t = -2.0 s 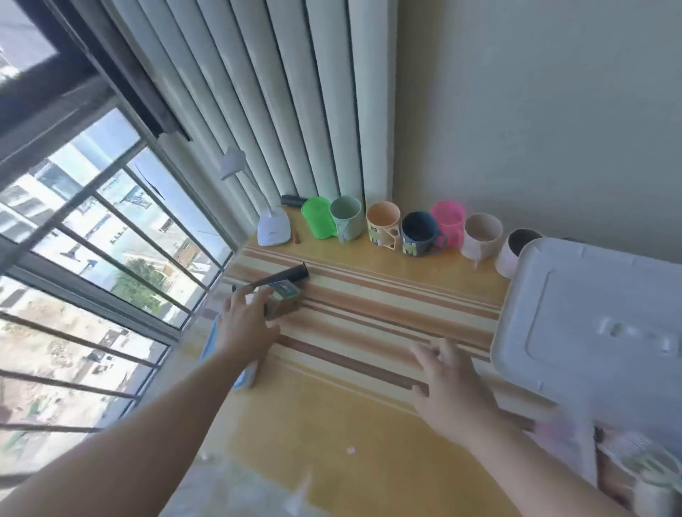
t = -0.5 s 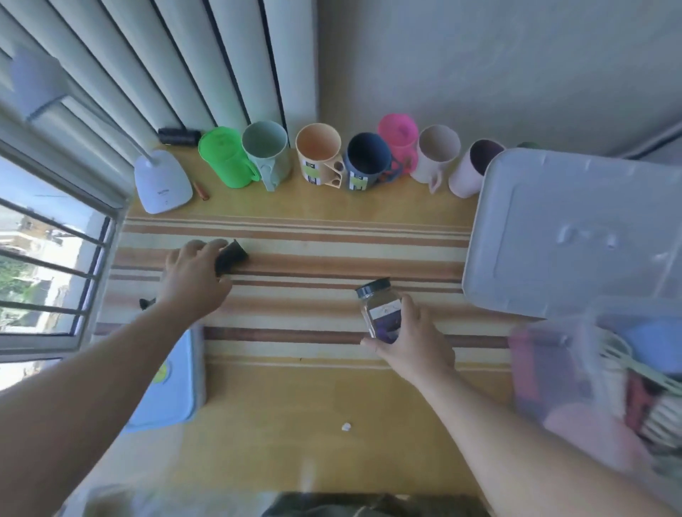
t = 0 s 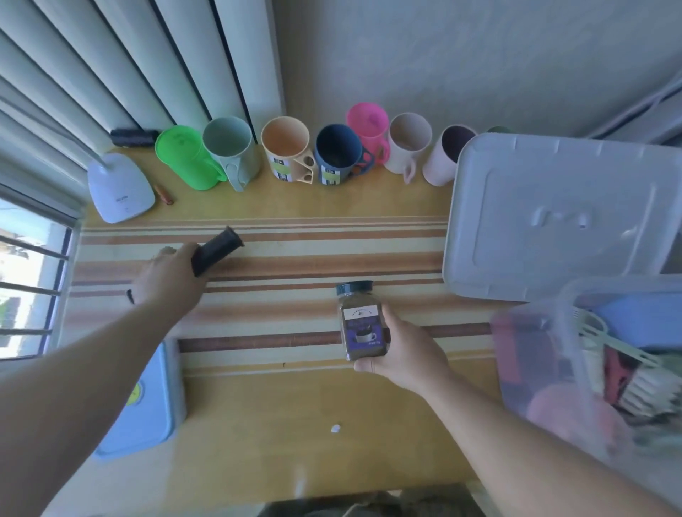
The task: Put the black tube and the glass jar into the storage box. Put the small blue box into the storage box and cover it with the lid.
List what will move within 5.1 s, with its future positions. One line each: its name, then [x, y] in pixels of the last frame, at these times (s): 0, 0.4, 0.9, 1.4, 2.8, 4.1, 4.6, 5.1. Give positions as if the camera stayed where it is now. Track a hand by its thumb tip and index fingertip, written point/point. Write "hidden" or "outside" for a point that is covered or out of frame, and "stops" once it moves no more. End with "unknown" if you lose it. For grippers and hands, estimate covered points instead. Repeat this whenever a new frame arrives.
black tube: [190, 264] [297, 315] [348, 336] [642, 319] [671, 373] hidden hidden [677, 376]
glass jar with dark lid: [361, 320] [356, 312] [382, 317] [681, 339] outside stops
small light blue box with yellow valve: [139, 397] [139, 397] [139, 397] [139, 397] [139, 397] [139, 397] [163, 364] [347, 406]
left hand: [200, 274]/[199, 259] [307, 326]/[291, 269] [361, 364]/[330, 299] outside outside [247, 444]/[219, 390] [199, 404]/[135, 358] [322, 454]/[346, 385]
right hand: [350, 367]/[371, 318] [334, 345]/[380, 289] [380, 359]/[400, 326] outside outside [413, 407]/[389, 367] [326, 405]/[305, 365] [380, 442]/[348, 362]

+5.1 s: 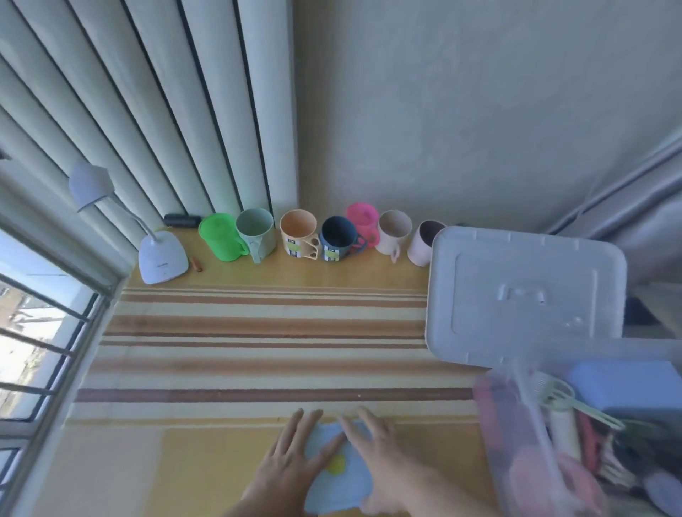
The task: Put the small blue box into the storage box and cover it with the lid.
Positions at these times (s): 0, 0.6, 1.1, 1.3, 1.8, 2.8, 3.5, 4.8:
small light blue box with yellow valve: [337, 467] [407, 357] [562, 420] [540, 409] [516, 411] [512, 396] [526, 420] hidden
white storage box lid: [524, 296] [524, 296] [524, 296] [524, 296] [524, 296] [524, 296] [524, 297] [679, 458]
left hand: [310, 510]/[337, 438] [409, 415]/[427, 333] [649, 463]/[639, 396] [652, 439]/[632, 397] [596, 464]/[586, 404] [637, 448]/[598, 380] [460, 298]/[440, 261] [626, 507]/[595, 441]
right hand: [367, 498]/[340, 412] [466, 424]/[462, 322] [677, 516]/[667, 425] [663, 492]/[662, 413] [655, 439]/[633, 391] [668, 434]/[634, 381] [639, 295]/[635, 270] outside

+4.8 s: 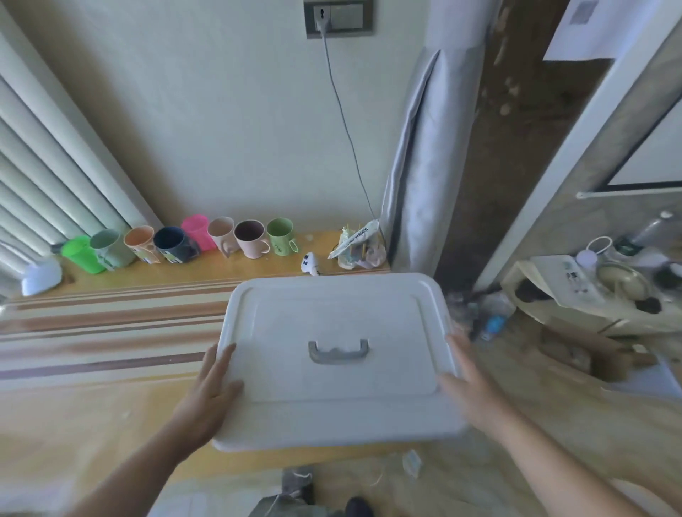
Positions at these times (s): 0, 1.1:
white storage box lid: [339, 357] [318, 360]
left hand: [241, 381]/[237, 342] [208, 382]/[197, 355]
right hand: [440, 377]/[443, 336] [423, 359]/[428, 341]

